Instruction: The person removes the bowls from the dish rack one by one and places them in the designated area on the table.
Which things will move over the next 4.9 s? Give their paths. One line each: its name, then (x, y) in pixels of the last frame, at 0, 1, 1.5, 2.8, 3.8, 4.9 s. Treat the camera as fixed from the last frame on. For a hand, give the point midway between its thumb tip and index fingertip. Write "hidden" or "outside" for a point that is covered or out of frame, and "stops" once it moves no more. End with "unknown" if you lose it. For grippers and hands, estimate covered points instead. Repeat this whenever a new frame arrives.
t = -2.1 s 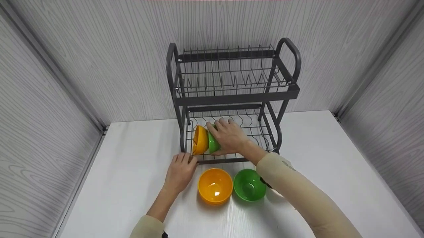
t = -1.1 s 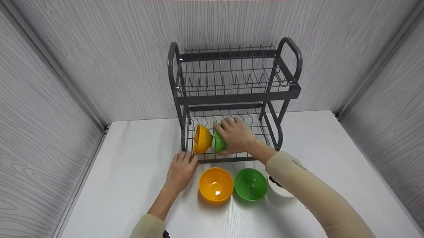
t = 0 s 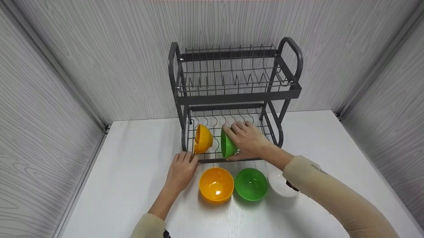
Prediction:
green bowl: (229, 143) (235, 144) (240, 146) (249, 156) (250, 163) (249, 167)
left hand: (194, 157) (195, 156) (195, 156) (196, 156) (210, 163) (234, 177)
right hand: (222, 140) (232, 140) (237, 143) (249, 154) (250, 162) (248, 164)

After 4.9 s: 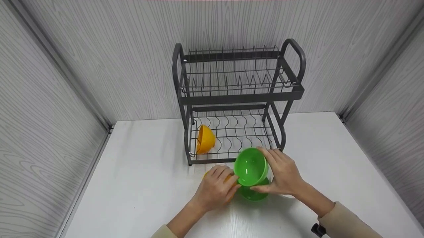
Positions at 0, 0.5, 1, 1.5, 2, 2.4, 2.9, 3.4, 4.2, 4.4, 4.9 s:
green bowl: (251, 167) (250, 168) (250, 170) (250, 170) (251, 170) (254, 173) (255, 174) (256, 178) (255, 181) stops
left hand: (236, 178) (238, 179) (238, 181) (240, 182) (241, 182) (242, 183) (242, 185) (243, 188) (244, 191) stops
right hand: (250, 165) (249, 165) (249, 166) (250, 166) (253, 167) (254, 168) (253, 170) (253, 174) (253, 177) stops

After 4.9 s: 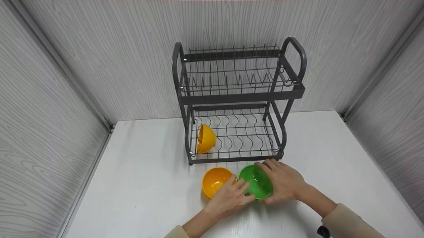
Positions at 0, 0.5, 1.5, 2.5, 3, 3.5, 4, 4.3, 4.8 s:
left hand: (245, 192) (245, 192) (244, 193) (243, 192) (238, 184) (228, 171) (214, 155) (206, 150) (201, 143)

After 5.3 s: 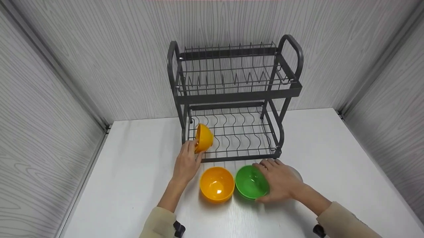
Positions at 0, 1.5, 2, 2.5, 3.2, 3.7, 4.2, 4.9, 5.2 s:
orange bowl: (204, 138) (206, 137) (209, 136) (211, 136) (212, 139) (212, 144) (213, 149) (216, 155) (218, 156)
left hand: (199, 142) (201, 141) (204, 140) (207, 143) (207, 147) (206, 153) (207, 160) (211, 167) (211, 168)

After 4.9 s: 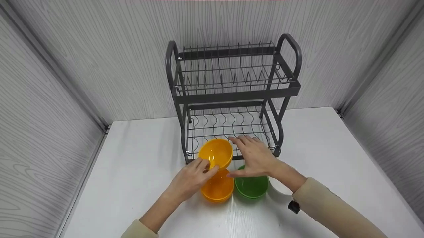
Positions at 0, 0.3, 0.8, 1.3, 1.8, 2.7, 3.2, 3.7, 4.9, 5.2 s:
orange bowl: (215, 155) (217, 156) (219, 158) (219, 159) (219, 162) (218, 169) (217, 174) (217, 177) (217, 180) (217, 181)
left hand: (210, 166) (210, 167) (212, 168) (211, 170) (209, 172) (206, 176) (204, 182) (205, 185) (204, 189) (204, 191)
right hand: (225, 153) (223, 153) (219, 153) (218, 155) (219, 157) (218, 165) (217, 170) (217, 174) (216, 177) (216, 177)

